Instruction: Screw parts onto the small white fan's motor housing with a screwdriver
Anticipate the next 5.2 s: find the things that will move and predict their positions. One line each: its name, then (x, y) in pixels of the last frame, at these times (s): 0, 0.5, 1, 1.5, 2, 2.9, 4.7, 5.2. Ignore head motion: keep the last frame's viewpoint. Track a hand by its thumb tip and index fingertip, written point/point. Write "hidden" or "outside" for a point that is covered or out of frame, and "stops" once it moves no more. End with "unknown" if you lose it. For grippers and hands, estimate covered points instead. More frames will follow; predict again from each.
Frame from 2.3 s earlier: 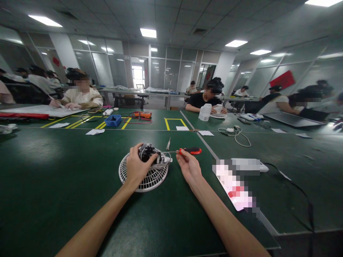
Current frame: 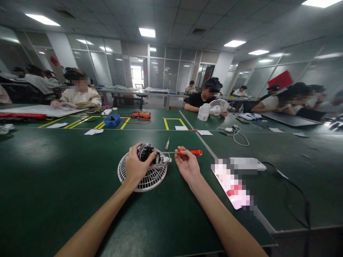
small white fan with black motor: (145, 167) (144, 167) (144, 167) (145, 168) (144, 168) (108, 168) (64, 177) (61, 177)
left hand: (154, 152)/(142, 144) (155, 154)/(143, 144) (156, 154)/(143, 144) (155, 154)/(143, 144) (152, 154)/(143, 144) (108, 155)/(100, 144) (74, 156)/(72, 154) (76, 156)/(71, 155)
right hand: (181, 152)/(184, 148) (182, 153)/(184, 149) (179, 147)/(182, 151) (186, 145)/(187, 152) (176, 158)/(179, 149) (181, 158)/(181, 149) stops

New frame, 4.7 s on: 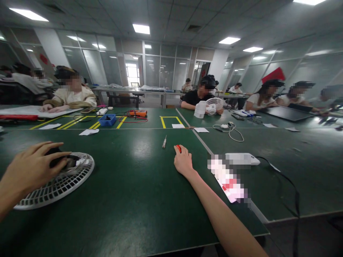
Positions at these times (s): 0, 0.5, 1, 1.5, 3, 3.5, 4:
small white fan with black motor: (58, 178) (54, 178) (56, 178) (49, 178) (49, 178) (87, 170) (114, 163)
left hand: (68, 157)/(66, 155) (71, 157)/(65, 156) (74, 153)/(70, 155) (135, 161)/(138, 163) (101, 141)/(91, 135) unknown
right hand: (177, 156)/(174, 146) (177, 156)/(175, 147) (177, 156)/(174, 147) (177, 156)/(173, 149) (163, 160)/(159, 159) (162, 161)/(160, 163) (163, 161)/(161, 163)

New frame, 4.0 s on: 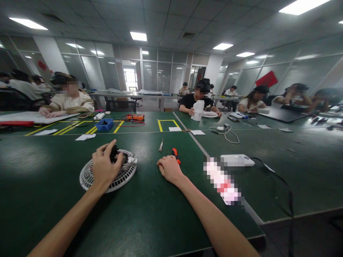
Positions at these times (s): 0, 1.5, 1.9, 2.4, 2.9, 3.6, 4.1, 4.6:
small white fan with black motor: (110, 168) (139, 165) stops
orange and black screwdriver: (176, 156) (176, 156) (176, 156) (177, 157) (177, 157) (172, 151) (174, 149) (176, 148)
left hand: (120, 152)/(114, 140) (154, 164)/(157, 155) (153, 164)/(156, 160) (152, 164)/(154, 162) (150, 163)/(150, 163) (147, 161)/(147, 159) stops
right hand: (160, 165)/(157, 166) (160, 158)/(167, 154) (156, 163)/(162, 158) (158, 157)/(161, 155) (174, 159)/(177, 152) (174, 148)/(176, 143) (177, 147)/(182, 141) (179, 151)/(180, 141)

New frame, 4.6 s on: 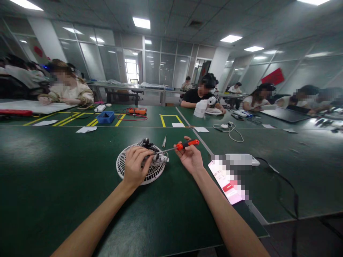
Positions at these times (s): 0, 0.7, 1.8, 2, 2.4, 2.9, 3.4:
right hand: (184, 148)/(186, 138) (185, 149)/(186, 136) (180, 144)/(183, 146) (181, 144)/(184, 146) (182, 146)/(185, 145) (182, 148)/(184, 143) (178, 144)/(179, 141)

